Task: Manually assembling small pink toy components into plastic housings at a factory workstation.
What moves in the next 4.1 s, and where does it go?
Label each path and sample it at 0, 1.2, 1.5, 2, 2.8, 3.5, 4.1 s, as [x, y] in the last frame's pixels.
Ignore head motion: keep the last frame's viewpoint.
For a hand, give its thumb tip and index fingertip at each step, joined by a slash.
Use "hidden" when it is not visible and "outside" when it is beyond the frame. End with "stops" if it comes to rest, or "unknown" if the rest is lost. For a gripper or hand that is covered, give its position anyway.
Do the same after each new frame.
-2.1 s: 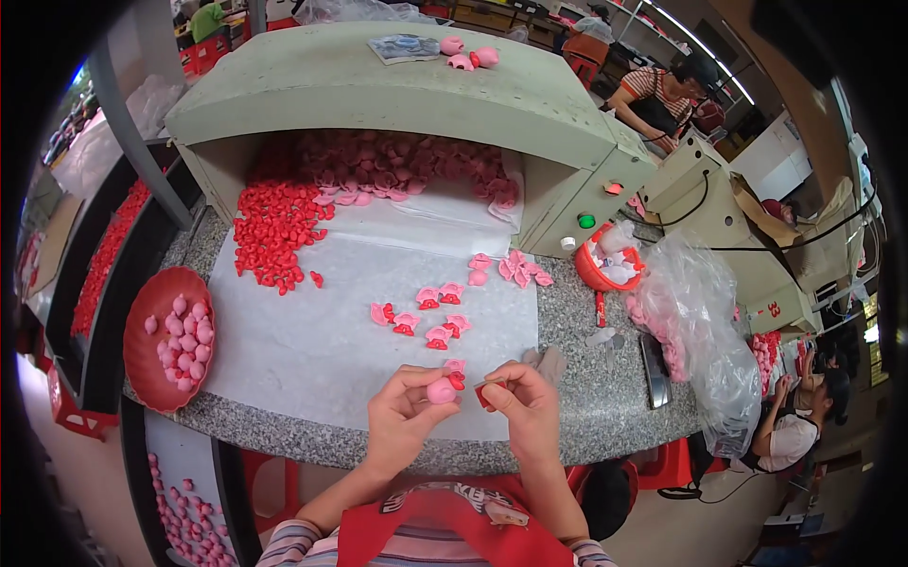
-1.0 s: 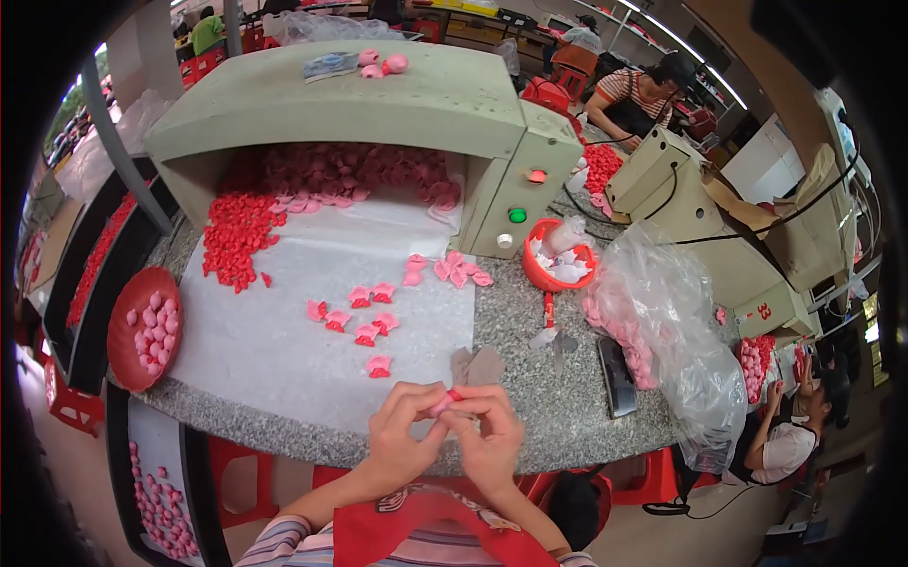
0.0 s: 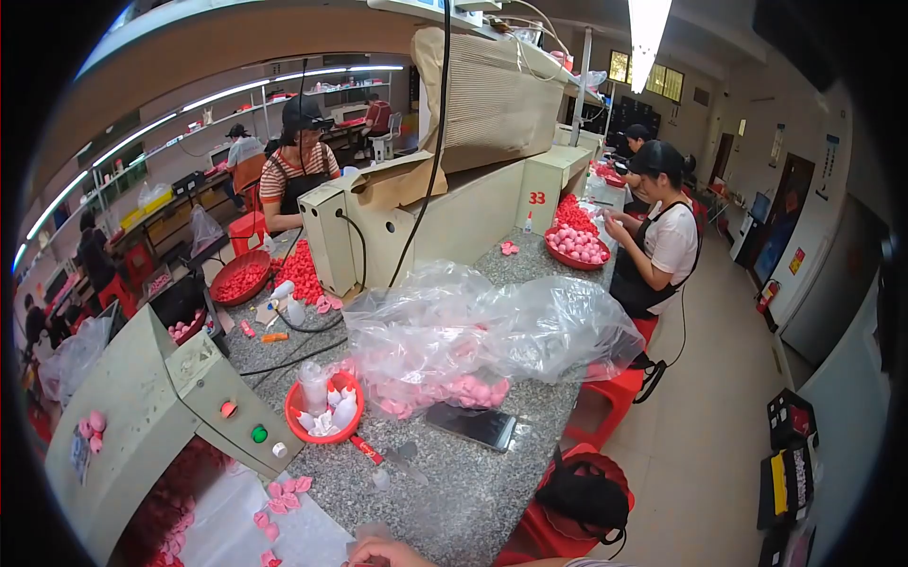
small flat red piece: hidden hidden hidden hidden outside [399, 558] [403, 547]
left hand: outside/[348, 566] outside outside outside outside outside outside/[368, 552]
right hand: outside/[355, 565] outside outside outside [387, 561]/[388, 561] outside [400, 536]/[398, 535]

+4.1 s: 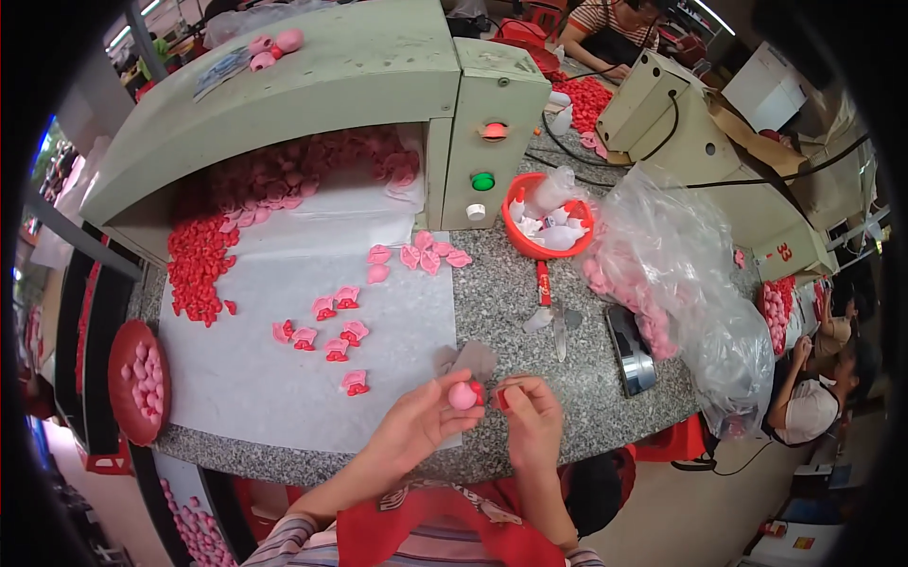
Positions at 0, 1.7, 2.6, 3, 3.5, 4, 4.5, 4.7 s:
round pink toy body with red feet: [464, 395] [447, 414] [454, 414] [445, 404] hidden hidden hidden hidden
right hand: [513, 388]/[508, 385] [467, 421]/[467, 411] outside outside [513, 405]/[506, 388] [442, 351]/[436, 330] [440, 352]/[432, 338] [438, 353]/[429, 337]

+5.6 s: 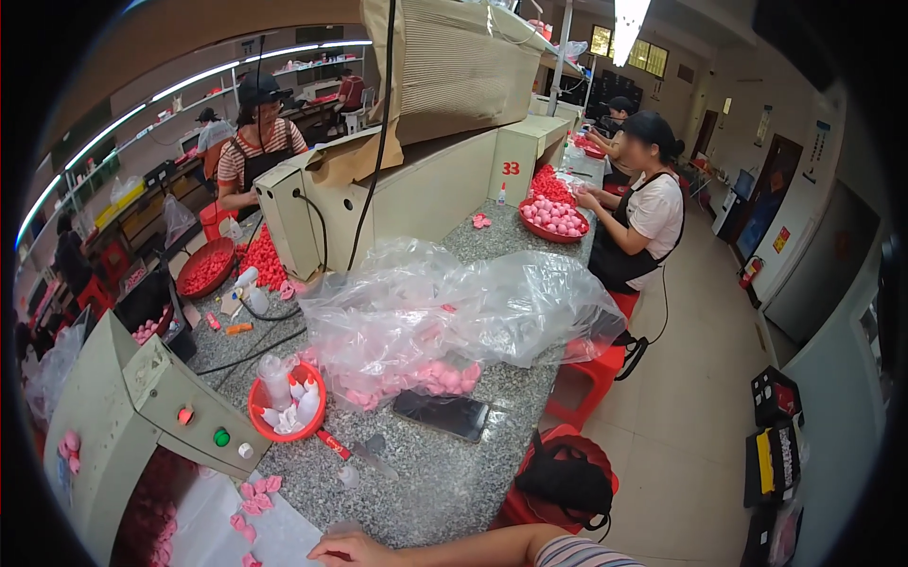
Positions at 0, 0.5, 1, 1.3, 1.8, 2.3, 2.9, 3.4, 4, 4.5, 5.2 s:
round pink toy body with red feet: hidden outside outside outside outside outside outside hidden hidden [360, 563] hidden
left hand: outside/[346, 562] outside/[328, 550] outside/[322, 560] outside/[316, 563] outside/[321, 565] outside/[328, 565] outside/[363, 560] [382, 555]/[365, 541] [380, 557]/[367, 546] [375, 558]/[359, 544] [383, 559]/[363, 543]
right hand: [324, 556]/[314, 551] [346, 527]/[330, 516] outside outside outside outside outside/[383, 564] [381, 546]/[373, 542] [376, 546]/[371, 543] [370, 550]/[371, 548] [377, 551]/[374, 550]

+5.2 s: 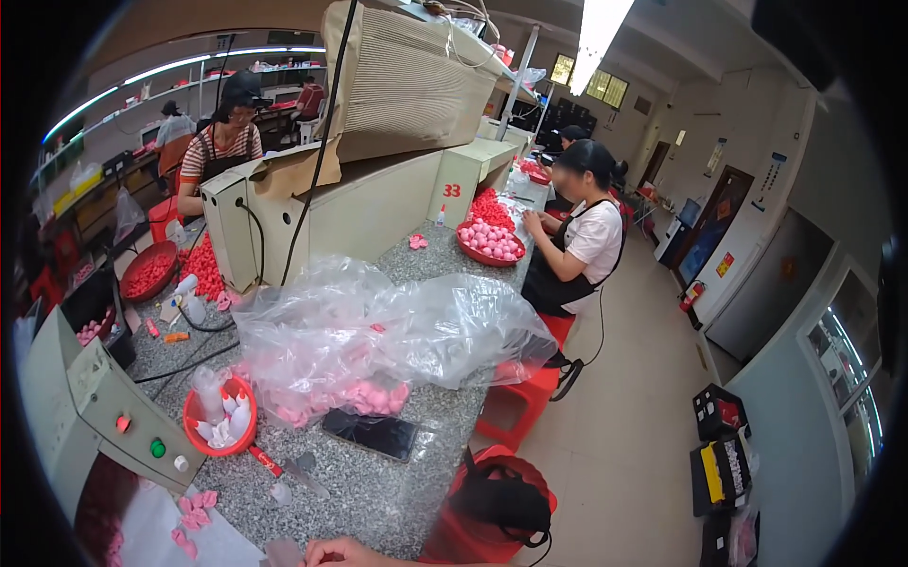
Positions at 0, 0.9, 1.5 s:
left hand: outside/[304, 564] outside outside
right hand: outside outside [288, 556]/[285, 558]

